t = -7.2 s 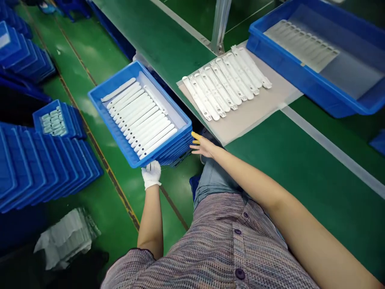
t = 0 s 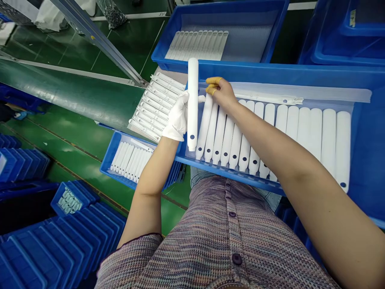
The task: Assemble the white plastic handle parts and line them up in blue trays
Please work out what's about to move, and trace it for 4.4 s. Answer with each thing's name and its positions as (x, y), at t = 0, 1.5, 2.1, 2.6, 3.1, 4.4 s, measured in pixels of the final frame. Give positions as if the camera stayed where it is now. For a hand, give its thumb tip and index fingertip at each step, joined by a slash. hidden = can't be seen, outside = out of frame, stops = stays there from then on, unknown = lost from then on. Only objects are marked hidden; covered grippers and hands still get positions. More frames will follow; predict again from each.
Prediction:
white plastic handle: (192, 104) (230, 112) (243, 121) (255, 109) (261, 138) hidden
white plastic handle: (205, 124) (305, 140) stops
white wiping cloth: hidden outside outside (250, 151) (312, 98) (272, 106)
left hand: (187, 87)/(198, 89) (251, 96)/(269, 91) (254, 105)/(275, 103) (232, 116)/(245, 120) (295, 147)/(299, 142) unknown
right hand: (205, 91)/(205, 82) outside outside (249, 145)/(231, 145) (332, 71)/(302, 81) (256, 117)/(250, 93)

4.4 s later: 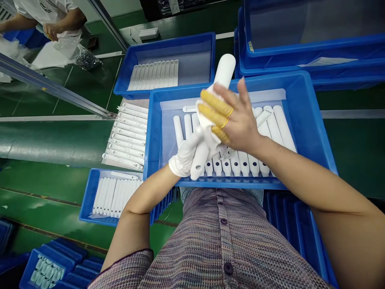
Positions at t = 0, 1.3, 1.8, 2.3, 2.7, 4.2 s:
white wiping cloth: (209, 120) (238, 81) (254, 77) (229, 112) (239, 95) (218, 120)
right hand: (202, 131)/(190, 114) (229, 81)/(225, 72) (259, 53)/(243, 54) (209, 125)/(209, 121) (213, 118)/(215, 111) (201, 126)/(199, 121)

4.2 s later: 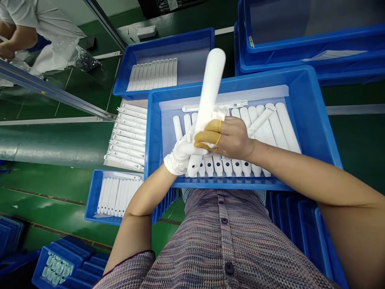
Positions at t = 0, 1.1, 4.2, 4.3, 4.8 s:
white plastic handle: hidden (180, 113) (208, 123) (209, 120) (199, 121)
white plastic handle: (254, 128) (254, 128) (254, 128) (254, 128) (242, 134)
white wiping cloth: (218, 120) (202, 145) (334, 115) stops
right hand: (200, 127)/(198, 122) (182, 152)/(194, 143) unknown

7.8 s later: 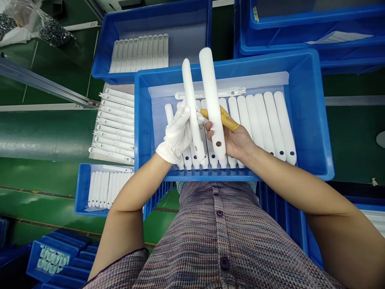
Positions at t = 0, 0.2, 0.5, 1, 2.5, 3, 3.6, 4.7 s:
white plastic handle: (193, 112) (191, 109) (188, 106) (185, 114) hidden (151, 141) (151, 140) (154, 130)
white plastic handle: (213, 106) (212, 101) (205, 103) (207, 107) (213, 127) (166, 140) (160, 139) (163, 130)
pair of white plastic handles: (191, 151) (191, 151) (191, 151) (191, 151) (191, 151) (191, 151) (191, 151) (178, 136)
left hand: (192, 100)/(194, 99) (190, 101)/(194, 101) (188, 100)/(199, 105) (182, 102)/(200, 95) unknown
right hand: (217, 113)/(208, 108) (215, 119)/(209, 103) (209, 134)/(206, 109) (213, 126)/(207, 102) (210, 124)/(206, 108) (166, 146)/(162, 128) (177, 104)/(174, 102) (180, 83)/(176, 87)

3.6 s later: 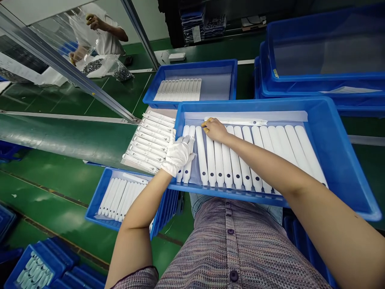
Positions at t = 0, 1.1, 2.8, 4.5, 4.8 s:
white plastic handle: (182, 153) (188, 146) (186, 154) (185, 166) (183, 169)
white plastic handle: (189, 154) (195, 146) (193, 154) (184, 169) (183, 173)
pair of white plastic handles: (206, 156) (211, 151) (270, 146) (223, 121) (230, 123)
left hand: (194, 153)/(193, 139) (217, 150)/(212, 144) (199, 147)/(193, 138) (189, 164)/(187, 158) (189, 168)/(188, 162)
right hand: (206, 127)/(202, 126) (214, 113)/(208, 114) (263, 122)/(262, 127) (199, 128)/(198, 120) (205, 128)/(203, 121)

